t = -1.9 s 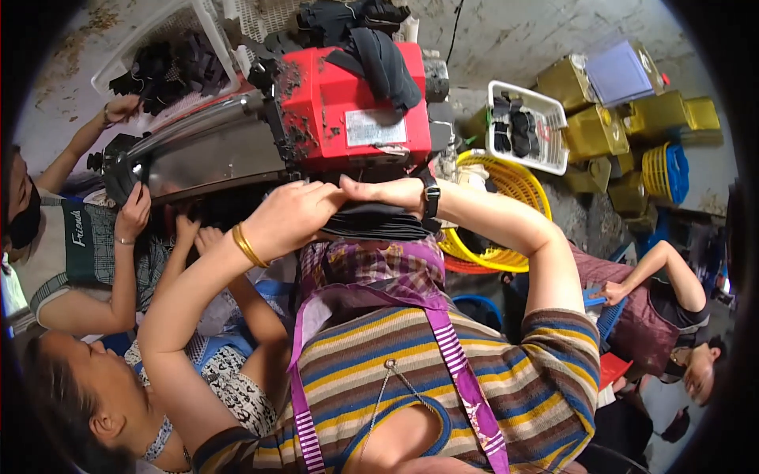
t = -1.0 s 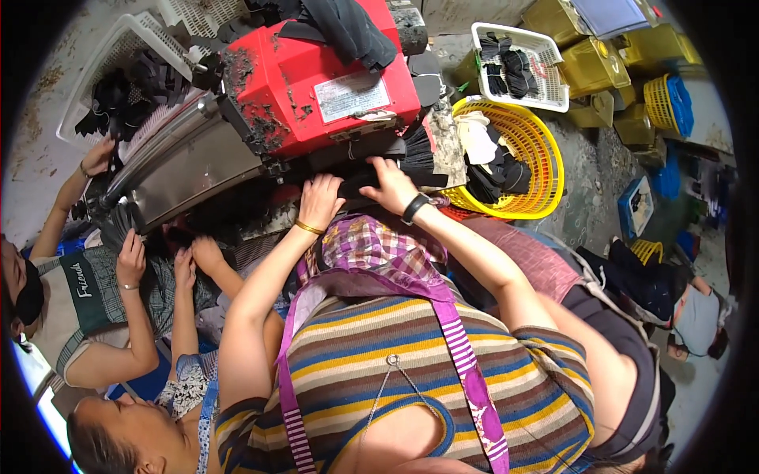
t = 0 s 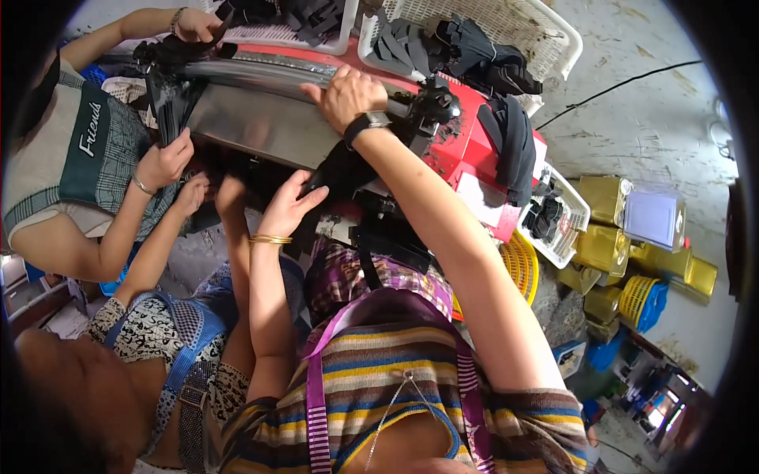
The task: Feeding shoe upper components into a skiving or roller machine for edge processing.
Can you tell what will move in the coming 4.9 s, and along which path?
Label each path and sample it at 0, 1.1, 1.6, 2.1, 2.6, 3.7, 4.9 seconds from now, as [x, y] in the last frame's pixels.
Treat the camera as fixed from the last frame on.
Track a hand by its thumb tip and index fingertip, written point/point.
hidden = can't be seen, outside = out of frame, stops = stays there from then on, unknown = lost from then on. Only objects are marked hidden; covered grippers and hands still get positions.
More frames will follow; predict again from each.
small bunch of black shoe strips: [340, 173] [333, 187] [334, 180] [338, 186] [339, 193] [341, 174] [361, 71]
left hand: [325, 192]/[323, 179] [318, 180]/[314, 181] [317, 179]/[311, 183] [327, 168]/[318, 191] [324, 191]/[318, 207] [327, 171]/[322, 188] [315, 171]/[315, 176]
right hand: [301, 85]/[346, 73] [358, 92]/[353, 87] [379, 48]/[371, 48] [364, 96]/[362, 93] [382, 54]/[379, 49] [362, 100]/[358, 92] [368, 59]/[369, 52]

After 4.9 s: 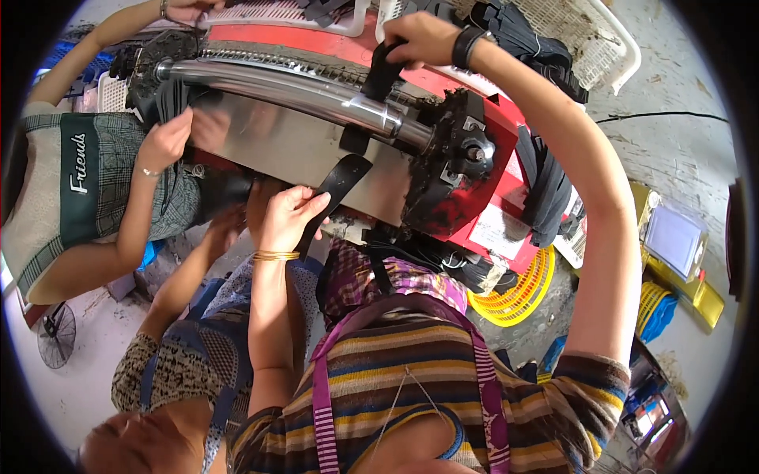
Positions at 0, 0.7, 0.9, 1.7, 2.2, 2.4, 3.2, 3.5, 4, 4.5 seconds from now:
small bunch of black shoe strips: [383, 69] [376, 76] [395, 77] [517, 189] stops
small bunch of black shoe strips: hidden hidden hidden hidden hidden hidden [336, 196] [351, 192] [351, 186] [360, 191]
left hand: [329, 199]/[329, 201] [349, 232]/[351, 236] [395, 280]/[389, 278] [410, 242]/[423, 233] [411, 239]/[418, 230] [408, 249]/[409, 246] [334, 221]/[332, 219] [329, 209]/[324, 194] [335, 186]/[315, 198] [352, 177]/[332, 196]
right hand: [392, 56]/[394, 45] [378, 68]/[377, 55] [464, 52]/[462, 31] [486, 264]/[498, 246] [464, 269]/[468, 256] [460, 270]/[462, 256] [316, 115]/[374, 85] [301, 73]/[350, 63] [393, 97]/[385, 87] [388, 82]/[380, 81]

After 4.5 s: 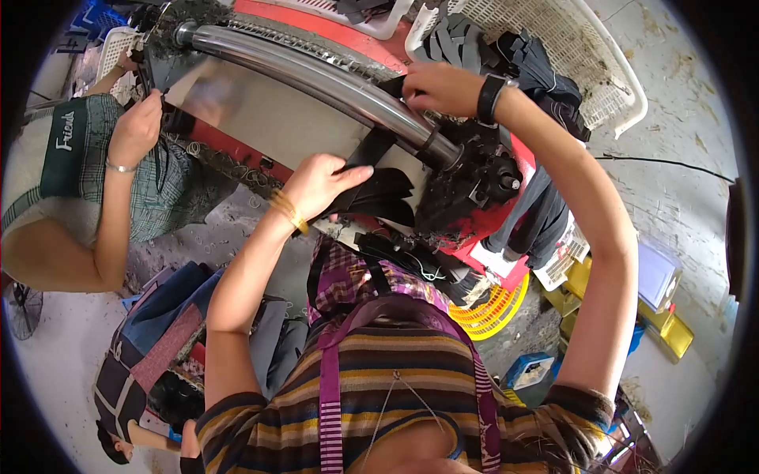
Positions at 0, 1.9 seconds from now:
small bunch of black shoe strips: [371, 192] [410, 78]
left hand: [367, 177]/[341, 193] [362, 233]/[363, 225]
right hand: [419, 89]/[410, 86] [436, 66]/[435, 53]

